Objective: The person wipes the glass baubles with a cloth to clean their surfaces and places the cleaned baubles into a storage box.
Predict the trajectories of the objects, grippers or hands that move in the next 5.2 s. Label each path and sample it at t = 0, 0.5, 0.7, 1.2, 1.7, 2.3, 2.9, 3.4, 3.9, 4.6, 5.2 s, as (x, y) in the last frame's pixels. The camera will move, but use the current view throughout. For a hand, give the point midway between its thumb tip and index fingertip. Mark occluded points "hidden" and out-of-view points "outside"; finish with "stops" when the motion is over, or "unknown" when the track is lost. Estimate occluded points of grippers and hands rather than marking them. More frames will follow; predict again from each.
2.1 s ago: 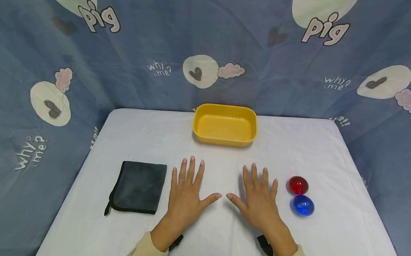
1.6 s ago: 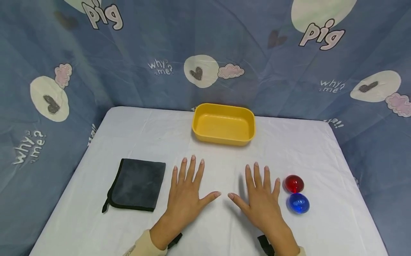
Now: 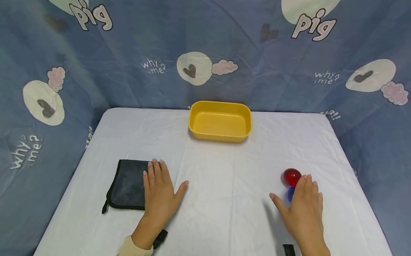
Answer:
dark gray folded cloth: (134, 185) (134, 185) (134, 185) (135, 183) (134, 182) (161, 175) (199, 187) (201, 186) (203, 191) (199, 191) (197, 191)
blue glass bauble: (292, 194) (292, 194) (292, 194) (299, 194) (297, 198) (279, 197) (221, 188) (216, 184) (205, 189) (200, 189) (198, 190)
left hand: (169, 172) (154, 174) (152, 175) (145, 177) (140, 175) (143, 168) (181, 173) (188, 176) (187, 172) (186, 175) (186, 177)
right hand: (280, 185) (291, 191) (290, 193) (291, 193) (289, 196) (270, 192) (217, 182) (210, 181) (193, 185) (193, 188) (194, 189)

